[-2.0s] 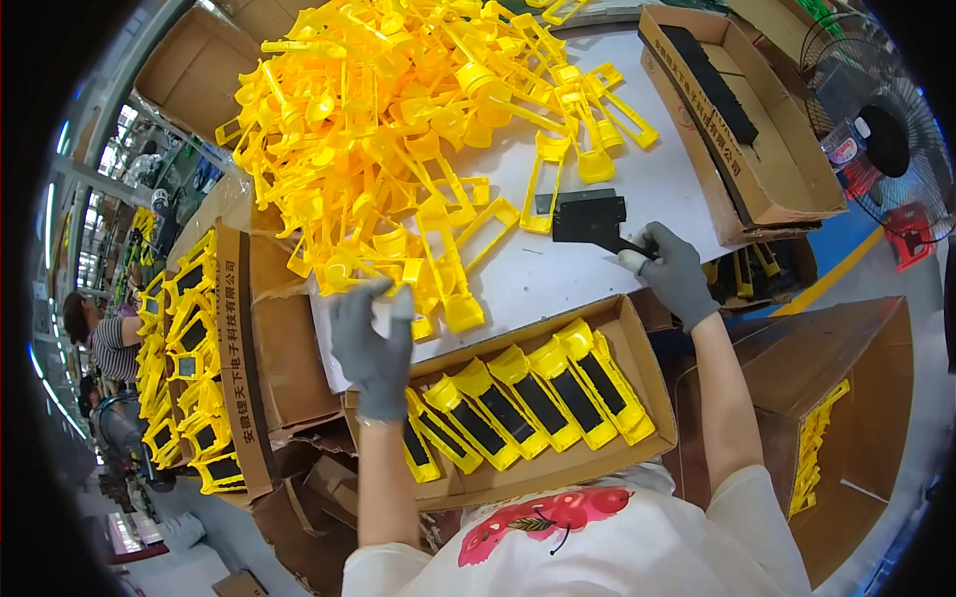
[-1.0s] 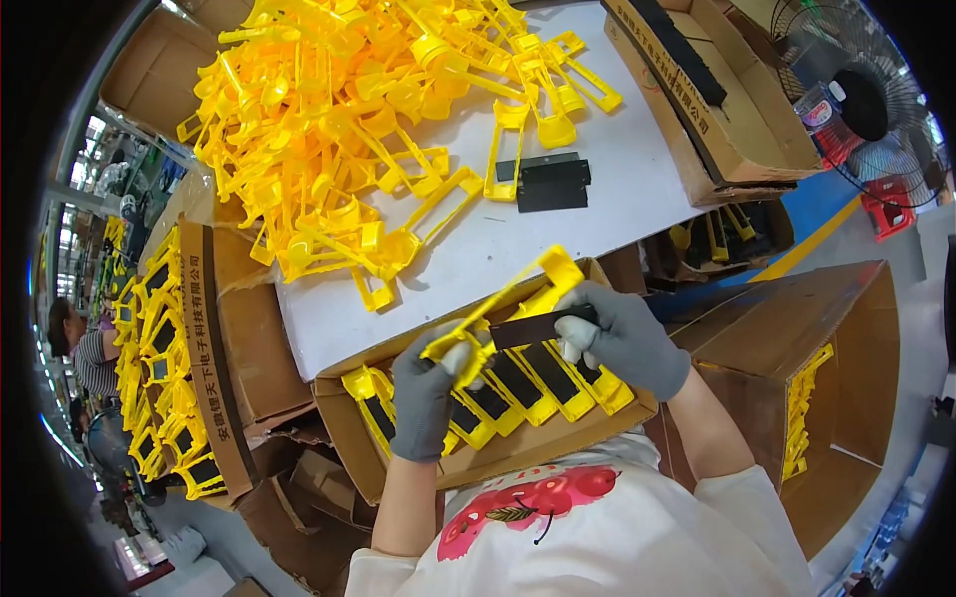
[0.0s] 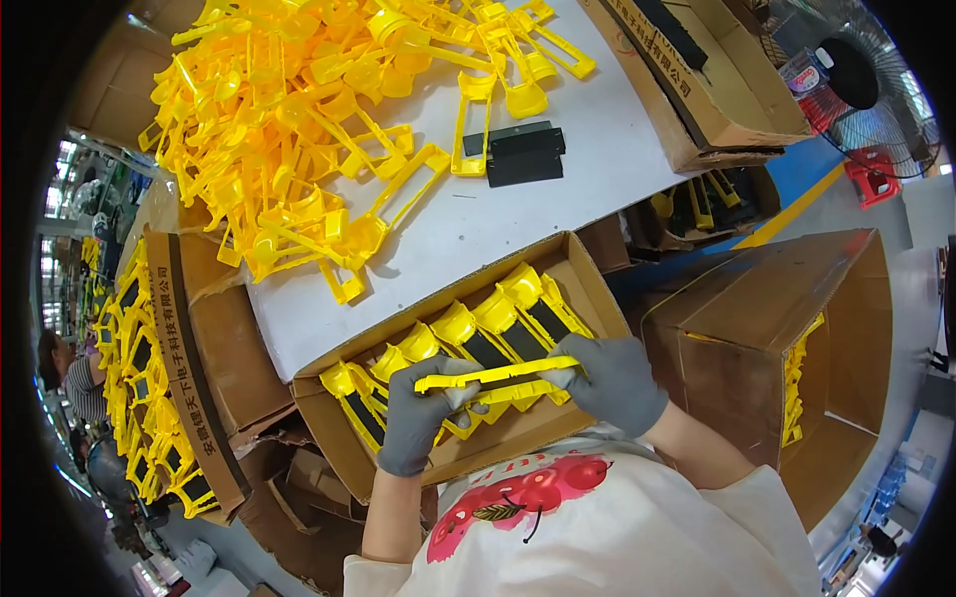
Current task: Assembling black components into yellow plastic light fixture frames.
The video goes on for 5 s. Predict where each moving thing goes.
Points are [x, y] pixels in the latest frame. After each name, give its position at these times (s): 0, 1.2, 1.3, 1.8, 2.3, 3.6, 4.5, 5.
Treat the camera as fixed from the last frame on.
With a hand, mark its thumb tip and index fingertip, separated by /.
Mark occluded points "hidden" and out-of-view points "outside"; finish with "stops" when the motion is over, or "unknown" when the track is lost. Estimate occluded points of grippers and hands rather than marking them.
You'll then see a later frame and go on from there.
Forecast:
yellow plastic frame: [497, 382] [497, 355] stops
yellow plastic frame: [472, 127] [458, 140] [444, 140] [429, 286] [482, 326] [460, 376] [462, 389] [462, 389]
yellow plastic frame: [400, 199] [400, 199] [400, 199] [400, 199] [400, 199] [400, 199] [411, 197] [432, 200]
black rectangular panel: [505, 382] [497, 353] stops
black rectangular panel: [526, 170] [526, 170] [525, 171] [532, 217] [499, 329] [464, 375] [466, 393] [466, 393]
black rectangular panel: hidden hidden hidden [517, 170] [517, 170] [517, 170] [533, 177] [533, 239]
left hand: [474, 386]/[477, 370] [443, 87]/[437, 71] [418, 103]/[424, 84] [399, 327]/[393, 319] [439, 355]/[445, 330] [434, 365]/[426, 352] [382, 239]/[378, 224] [408, 244]/[395, 214]
right hand: [544, 380]/[556, 358] [543, 186]/[543, 161] [549, 185]/[552, 162] [561, 224]/[568, 206] [530, 323]/[535, 302] [536, 288]/[542, 253] [552, 191]/[569, 180] [569, 231]/[566, 225]

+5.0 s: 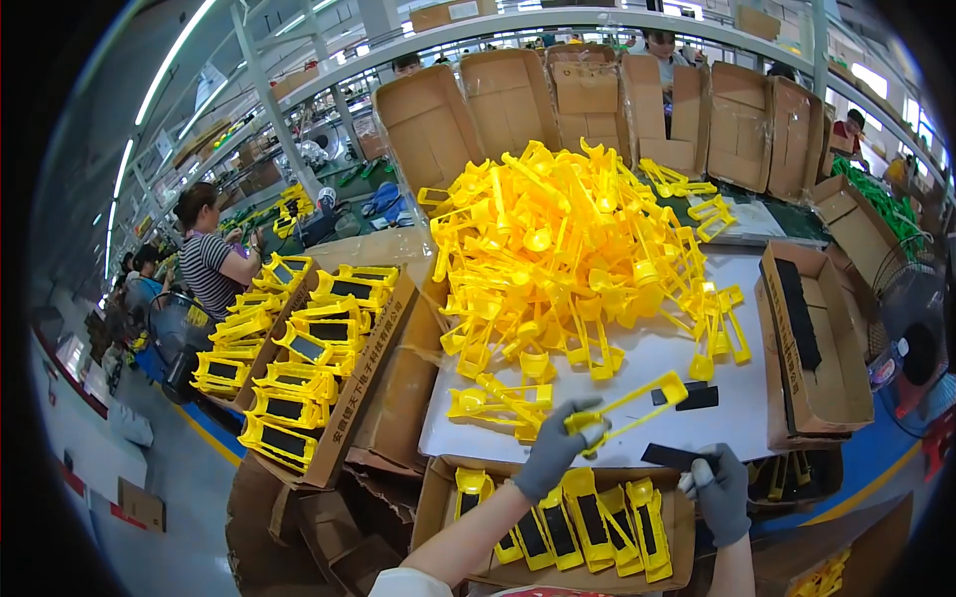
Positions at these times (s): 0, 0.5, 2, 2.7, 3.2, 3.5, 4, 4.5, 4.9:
yellow plastic frame: [627, 410] [621, 486] [600, 521] [610, 526] stops
yellow plastic frame: hidden hidden hidden hidden hidden hidden hidden [510, 345] [540, 321]
black rectangular panel: [677, 458] [626, 494] [600, 526] [610, 527] stops
black rectangular panel: [698, 398] [698, 398] [698, 398] [698, 398] [688, 408] [694, 411] [688, 416] [706, 414] [694, 406]
left hand: [600, 428]/[598, 406] [596, 500]/[603, 483] [582, 523]/[581, 516] [567, 462]/[559, 435] [564, 431]/[554, 388] [518, 406]/[507, 380] [482, 371]/[462, 363] [499, 329]/[501, 324] [512, 313]/[511, 303]
right hand: [694, 462]/[693, 459] [650, 493]/[655, 491] [625, 533]/[636, 523] [706, 420]/[711, 393] [695, 422]/[703, 399] [697, 425]/[711, 409] [691, 431]/[706, 413] [700, 419]/[711, 403] [692, 413]/[694, 405]

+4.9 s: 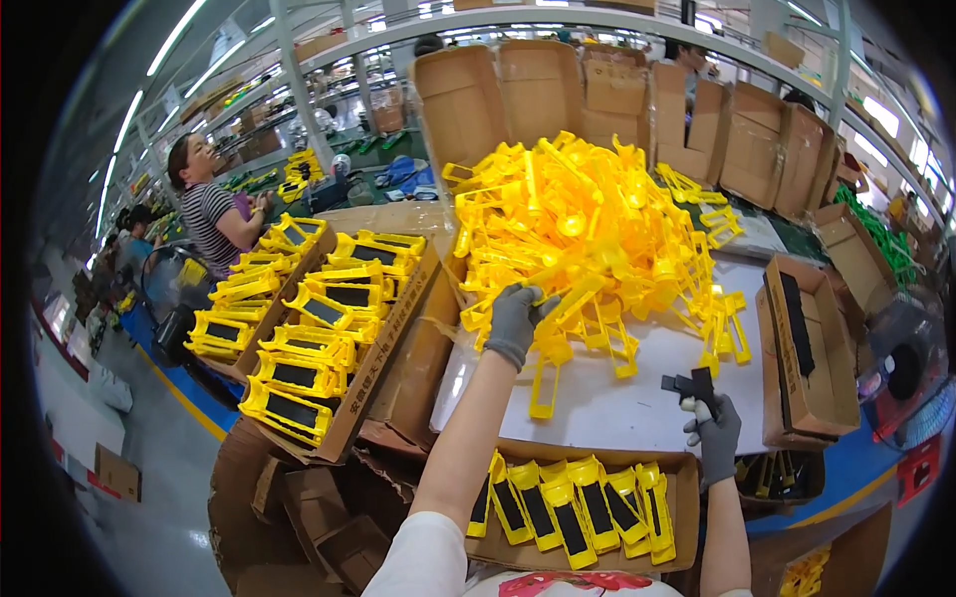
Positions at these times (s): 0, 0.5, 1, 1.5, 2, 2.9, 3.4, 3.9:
yellow plastic frame: [560, 303] [654, 387] [603, 477] [626, 458] [628, 470] [580, 524] [575, 499] [575, 499]
yellow plastic frame: hidden [509, 365] [509, 365] [509, 365] [509, 365] [509, 365] [509, 365] [530, 378]
black rectangular panel: [704, 393] [653, 392] [621, 508] [648, 466] [634, 473] [584, 525] [578, 502] [578, 502]
left hand: [535, 293]/[534, 284] [625, 438]/[625, 424] [603, 473]/[611, 469] [589, 465]/[597, 453] [598, 477]/[605, 467] [561, 513]/[564, 501] [474, 361]/[488, 346] [493, 379]/[493, 373]
right hand: [699, 401]/[699, 394] [653, 405]/[652, 397] [635, 507]/[625, 498] [658, 472]/[658, 464] [649, 475]/[655, 469] [610, 544]/[624, 532] [698, 454]/[703, 449] [687, 405]/[690, 389]

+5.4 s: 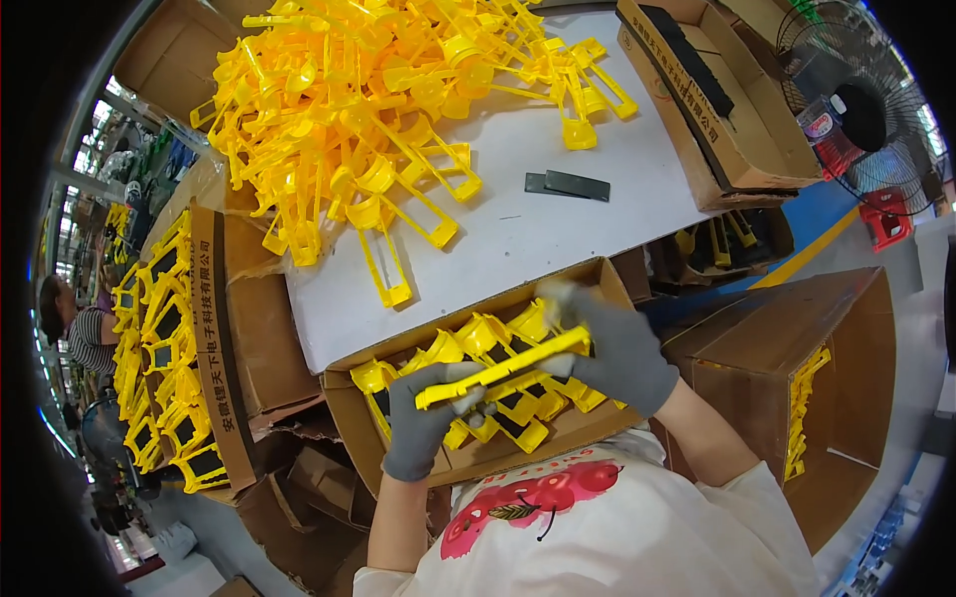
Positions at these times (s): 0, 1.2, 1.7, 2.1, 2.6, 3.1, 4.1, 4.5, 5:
yellow plastic frame: [503, 373] [481, 377] stops
yellow plastic frame: [381, 257] [398, 258] [457, 320] [501, 328] [505, 346] [481, 409] [424, 401] [424, 401] hidden
yellow plastic frame: [411, 209] [411, 209] [411, 209] [411, 209] [411, 209] [411, 209] [433, 248] [424, 277] [484, 322]
black rectangular panel: [511, 384] [486, 379] stops
black rectangular panel: [578, 185] [573, 181] [582, 230] [523, 336] [524, 344] [485, 408] [428, 403] [428, 403] hidden
black rectangular panel: [542, 184] [542, 184] [542, 184] [542, 184] [542, 184] [542, 184] [555, 193] [547, 197] [499, 325]
left hand: [477, 389]/[478, 370] [364, 219]/[355, 218] [410, 342]/[414, 322] [465, 363]/[467, 336] [480, 371]/[482, 348] [443, 417]/[446, 396] [400, 236]/[378, 219] [385, 309]/[388, 287] [456, 358]/[460, 332]
right hand: [541, 361]/[561, 311] [577, 191]/[583, 166] [584, 216]/[582, 208] [553, 331]/[555, 315] [547, 330]/[567, 279] [529, 412]/[532, 362] [574, 201]/[571, 173] [547, 207]/[548, 194] [528, 314]/[534, 300]

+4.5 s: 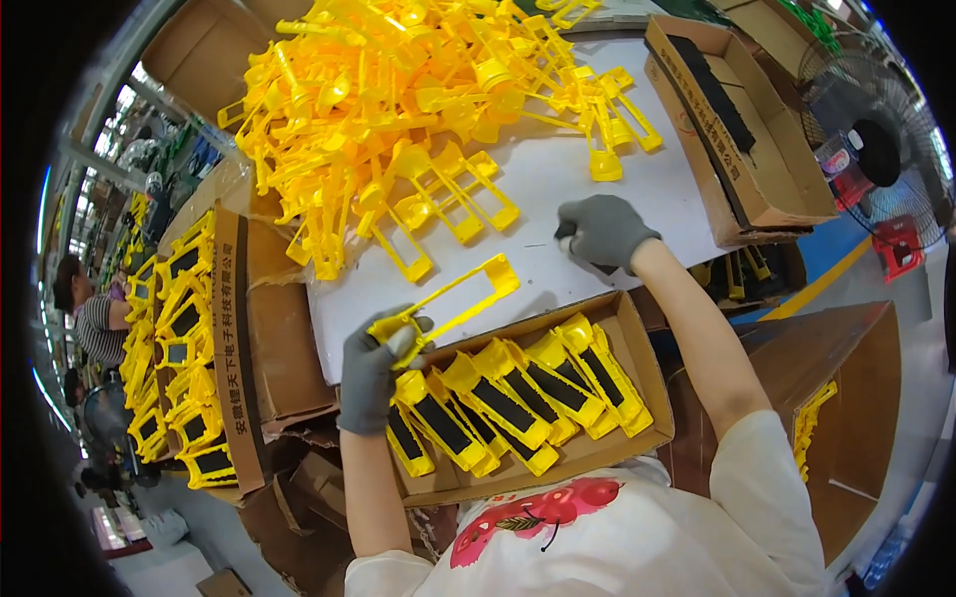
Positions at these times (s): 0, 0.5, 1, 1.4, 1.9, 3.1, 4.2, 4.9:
yellow plastic frame: [448, 306] [507, 350] [512, 370] [513, 437] [379, 444] hidden hidden hidden
yellow plastic frame: hidden hidden hidden hidden hidden hidden [638, 126] [541, 141]
black rectangular panel: [569, 230] [527, 357] [526, 372] [521, 444] [384, 445] hidden hidden hidden
stack of black panels: hidden hidden hidden hidden hidden [698, 123] [715, 139] [741, 127]
left hand: [406, 332]/[409, 309] [473, 383]/[478, 358] [497, 393]/[499, 369] [498, 445]/[500, 427] [354, 434]/[350, 417] [695, 102]/[704, 87] [645, 72]/[639, 56] [521, 194]/[528, 161]
right hand: [567, 238]/[569, 225] [547, 346]/[552, 332] [547, 365]/[558, 339] [559, 433]/[563, 412] [582, 394]/[593, 360] [718, 158]/[700, 104] [734, 170]/[715, 122] [752, 156]/[742, 108]

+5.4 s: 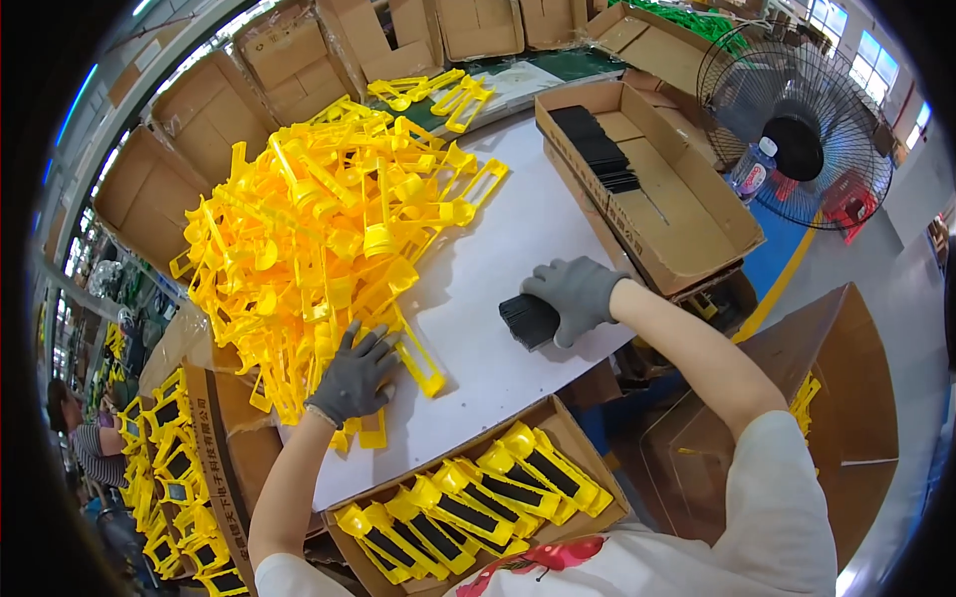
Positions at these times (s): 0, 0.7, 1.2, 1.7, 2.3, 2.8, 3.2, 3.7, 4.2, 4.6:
yellow plastic frame: hidden hidden hidden [399, 289] [328, 379] [451, 468] [485, 479] [494, 490] [538, 494] [534, 491]
stack of black panels: [530, 319] [510, 310] stops
black rectangular panel: hidden hidden [535, 349] [549, 345] [548, 460] [547, 449] [501, 482] [505, 492] [543, 495] [537, 490]
left hand: [388, 390]/[396, 362] [382, 395]/[383, 380] [323, 421]/[318, 408] [396, 327]/[415, 315] [314, 426]/[301, 426] [421, 501]/[420, 479] [457, 505]/[460, 485] [474, 509]/[476, 492] [512, 489]/[507, 479] [503, 490]/[500, 474]
right hand: [563, 336]/[538, 294] [496, 315]/[496, 262] [554, 351]/[546, 329] [559, 351]/[552, 336] [561, 458]/[563, 445] [558, 463]/[555, 451] [513, 480]/[521, 462] [527, 483]/[540, 431] [573, 496]/[587, 489] [567, 494]/[577, 476]

